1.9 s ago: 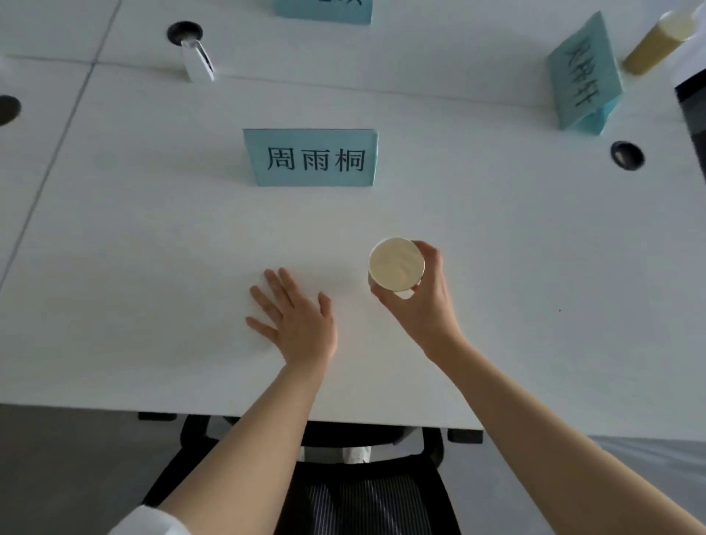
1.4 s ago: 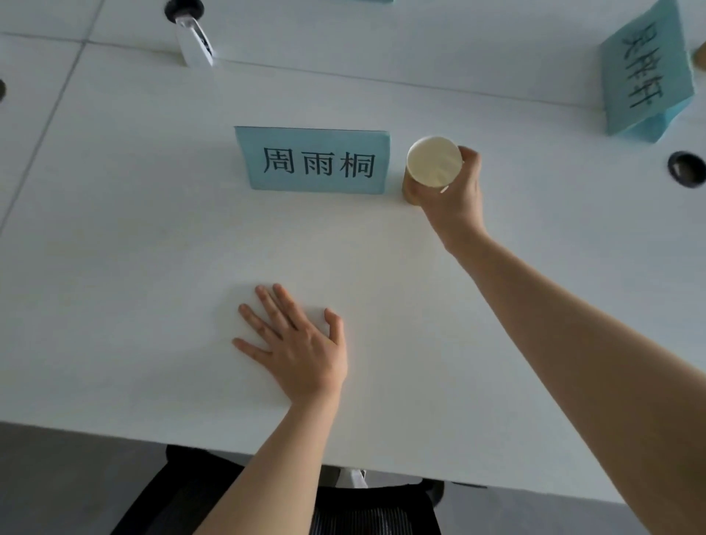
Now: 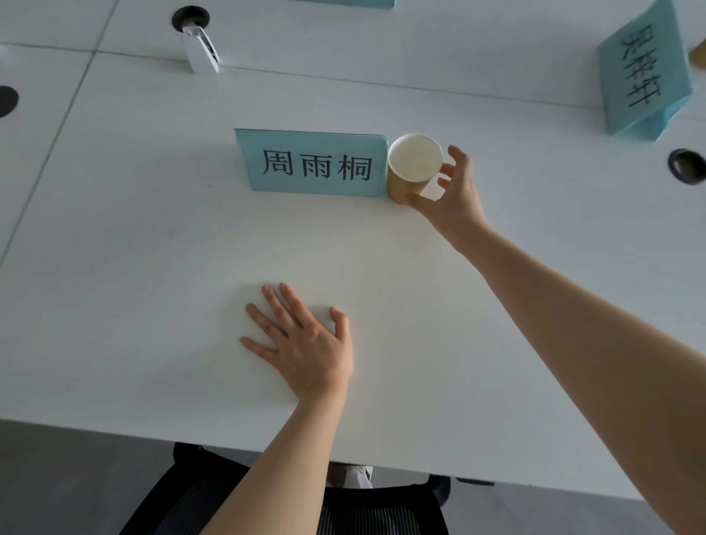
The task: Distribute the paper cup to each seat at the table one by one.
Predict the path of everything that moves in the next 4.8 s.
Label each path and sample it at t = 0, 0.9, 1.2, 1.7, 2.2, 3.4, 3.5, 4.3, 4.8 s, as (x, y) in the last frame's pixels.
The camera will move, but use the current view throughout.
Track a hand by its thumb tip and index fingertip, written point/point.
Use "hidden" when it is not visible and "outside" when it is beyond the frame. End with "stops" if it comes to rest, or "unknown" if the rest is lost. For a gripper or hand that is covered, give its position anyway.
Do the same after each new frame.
left hand: (332, 313)/(283, 295) outside/(415, 497) outside outside outside outside outside outside outside
right hand: (401, 193)/(450, 149) outside outside outside outside outside outside outside outside

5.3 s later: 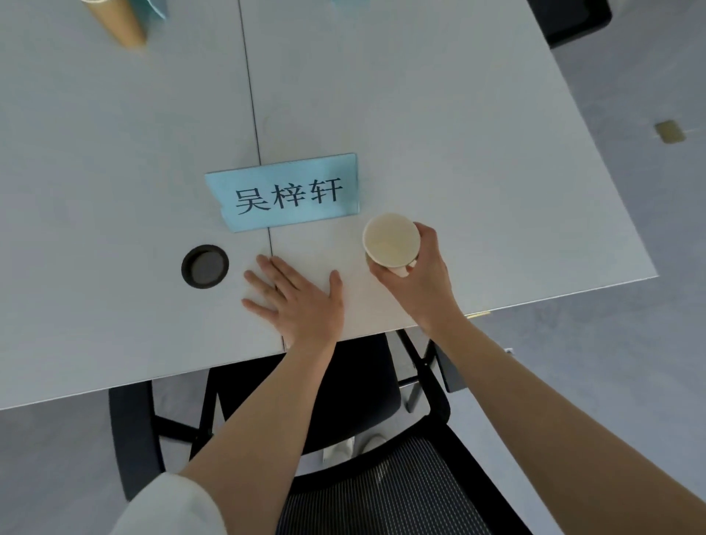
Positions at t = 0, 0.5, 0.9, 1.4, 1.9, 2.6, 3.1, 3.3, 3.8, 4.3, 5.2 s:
brown paper cup: (392, 243) (392, 168) (384, 172) (378, 178) stops
left hand: (331, 271)/(269, 262) (331, 276)/(271, 267) (331, 274)/(271, 265) (328, 280)/(271, 262) (481, 371)/(470, 342) outside outside outside outside outside outside
right hand: (369, 265)/(407, 227) (372, 183)/(406, 153) (363, 191)/(399, 157) (448, 288)/(459, 267) (618, 434)/(604, 414) outside outside outside outside outside outside

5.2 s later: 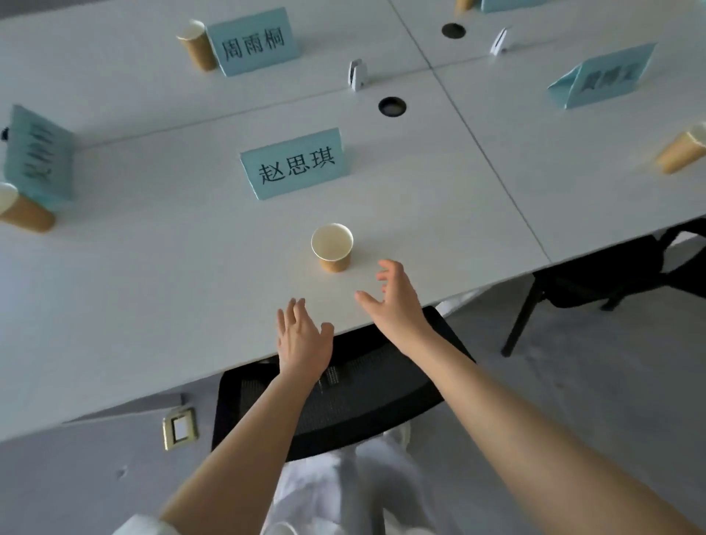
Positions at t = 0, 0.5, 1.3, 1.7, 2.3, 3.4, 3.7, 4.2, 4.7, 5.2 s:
brown paper cup: (333, 247) (333, 247) (362, 213) (371, 152) (357, 139) stops
left hand: (322, 323)/(298, 298) (315, 298)/(279, 277) (331, 264)/(298, 249) (349, 237)/(304, 238) (351, 240)/(305, 240) (383, 307)/(371, 287) (479, 331)/(470, 312) (686, 336)/(667, 320) outside/(703, 236) (676, 181)/(641, 164)
right hand: (357, 291)/(379, 262) (332, 272)/(359, 227) (353, 235)/(370, 205) (362, 169)/(377, 144) (351, 158)/(364, 135) (495, 317)/(490, 306) (603, 352)/(594, 338) outside outside outside

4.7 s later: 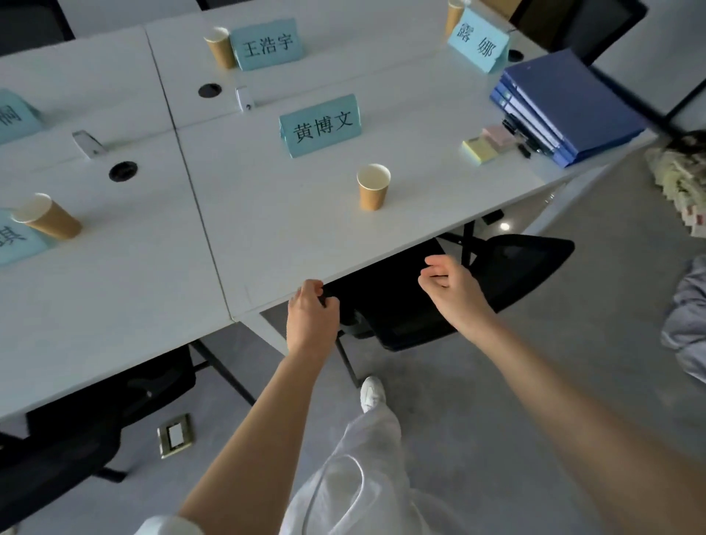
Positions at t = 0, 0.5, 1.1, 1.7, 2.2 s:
brown paper cup: (374, 186) (374, 186) (374, 186) (392, 143) (377, 99)
left hand: (326, 298)/(320, 284) (347, 224)/(325, 210) (362, 214)/(337, 204) (360, 189)/(334, 184) (359, 173)/(327, 176)
right hand: (420, 275)/(426, 258) (394, 197)/(417, 171) (374, 197)/(378, 158) (391, 153)/(394, 127) (371, 105)/(381, 86)

